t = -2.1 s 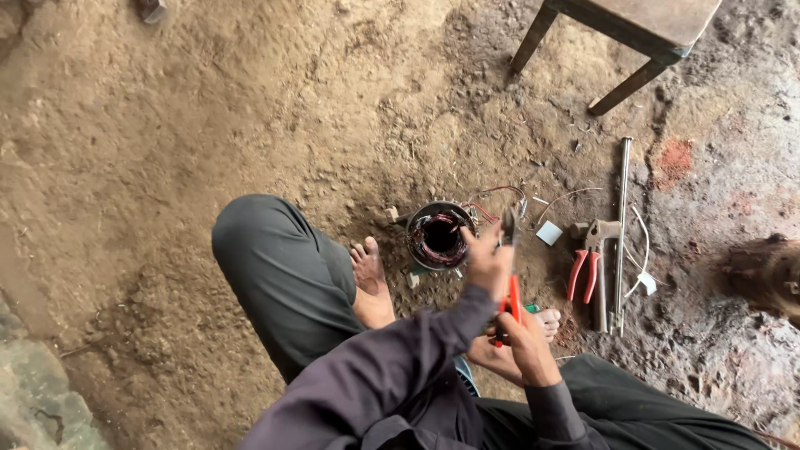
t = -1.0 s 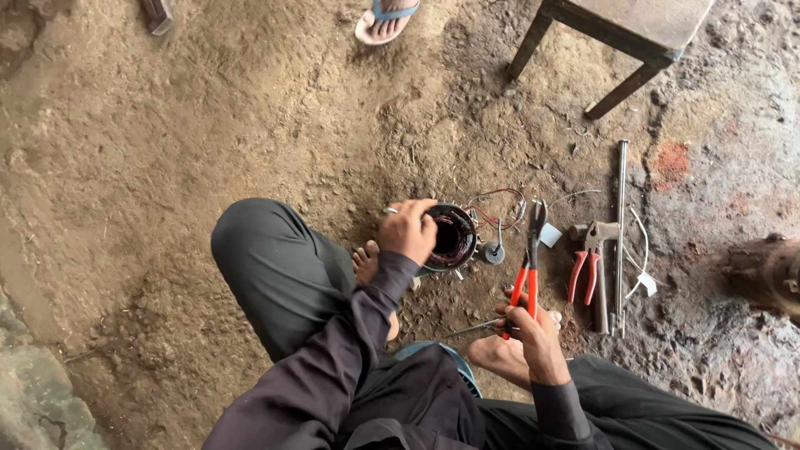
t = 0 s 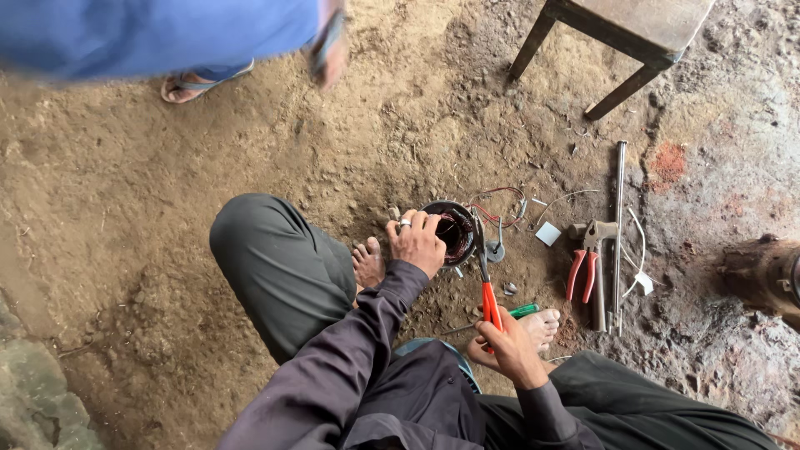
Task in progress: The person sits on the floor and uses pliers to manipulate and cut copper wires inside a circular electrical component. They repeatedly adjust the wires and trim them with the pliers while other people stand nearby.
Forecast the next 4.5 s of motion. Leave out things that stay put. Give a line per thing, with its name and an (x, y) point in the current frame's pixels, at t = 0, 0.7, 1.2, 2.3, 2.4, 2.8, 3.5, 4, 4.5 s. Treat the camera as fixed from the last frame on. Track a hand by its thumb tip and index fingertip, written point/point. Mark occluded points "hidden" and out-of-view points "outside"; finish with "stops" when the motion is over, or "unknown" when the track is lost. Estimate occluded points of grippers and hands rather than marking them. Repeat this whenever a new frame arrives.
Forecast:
orange-handled cutting pliers: (486, 281) (480, 284) (467, 290) (454, 274) (455, 273) (456, 280) (471, 295) stops
left hand: (433, 240)/(433, 219) (433, 242)/(432, 228) (433, 254)/(436, 236) (432, 250)/(436, 236) (431, 250)/(435, 236) (429, 245)/(432, 225) (433, 227)/(427, 223) (423, 228)/(424, 214) (427, 222)/(419, 210)
right hand: (479, 337)/(478, 320) (482, 328)/(479, 319) (477, 342)/(476, 337) (457, 304)/(458, 305) (455, 305)/(458, 307) (451, 311)/(448, 303) (464, 330)/(458, 319) stops

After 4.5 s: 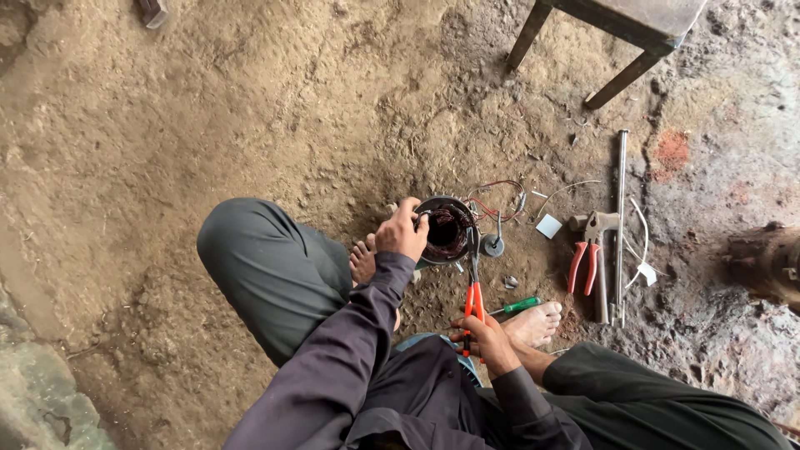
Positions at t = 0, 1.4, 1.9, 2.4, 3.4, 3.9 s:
orange-handled cutting pliers: (474, 284) (487, 295) (484, 268) (479, 265) (444, 252) (440, 261)
left hand: (423, 215)/(415, 203) (496, 239)/(448, 209) (484, 223)/(462, 185) (457, 188)/(447, 149) (393, 165)/(396, 145) (393, 169)/(397, 152)
right hand: (466, 319)/(460, 309) (476, 311)/(468, 313) (462, 303)/(458, 300) (465, 303)/(476, 283) (446, 292)/(430, 276) (441, 302)/(440, 279)

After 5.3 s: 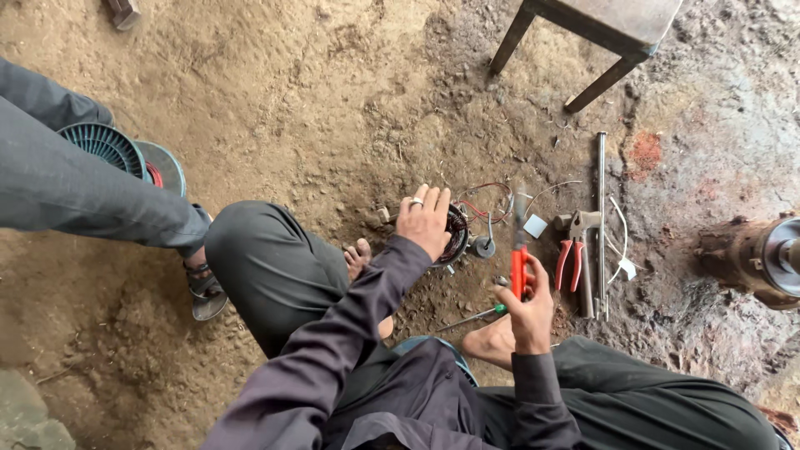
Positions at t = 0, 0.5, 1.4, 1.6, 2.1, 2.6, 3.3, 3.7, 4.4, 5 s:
orange-handled cutting pliers: (519, 252) (483, 271) (483, 251) (472, 256) (445, 273) (432, 260) stops
red-handled combination pliers: (571, 247) (571, 247) (571, 247) (571, 247) (571, 247) (571, 247) (586, 248) (577, 229) (271, 221) (183, 322)
left hand: (445, 235)/(443, 190) (447, 214)/(445, 213) (415, 189)/(417, 178) (413, 183)/(412, 173) (418, 204)/(414, 206) (429, 205)/(420, 211) (431, 203)/(419, 192) (413, 234)/(414, 226) (378, 227)/(382, 220) (374, 254)/(378, 245)
right hand: (495, 291)/(523, 256) (487, 315)/(502, 274) (474, 291)/(497, 258) (461, 292)/(490, 257) (442, 307)/(445, 287) (435, 288)/(450, 269) (574, 258)/(588, 270) (586, 230)/(578, 232) (259, 283)/(256, 300) (155, 410)/(163, 417)

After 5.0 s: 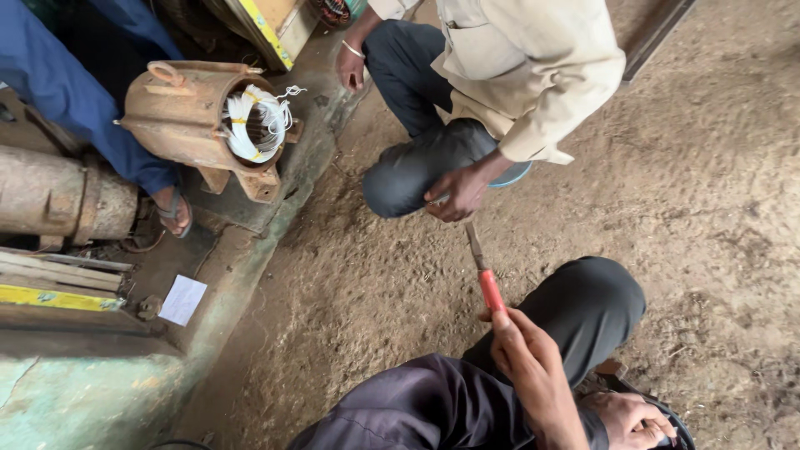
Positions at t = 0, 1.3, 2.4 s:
left hand: (657, 426)/(666, 425) (679, 447)/outside outside/(711, 449)
right hand: (502, 319)/(479, 320) outside outside

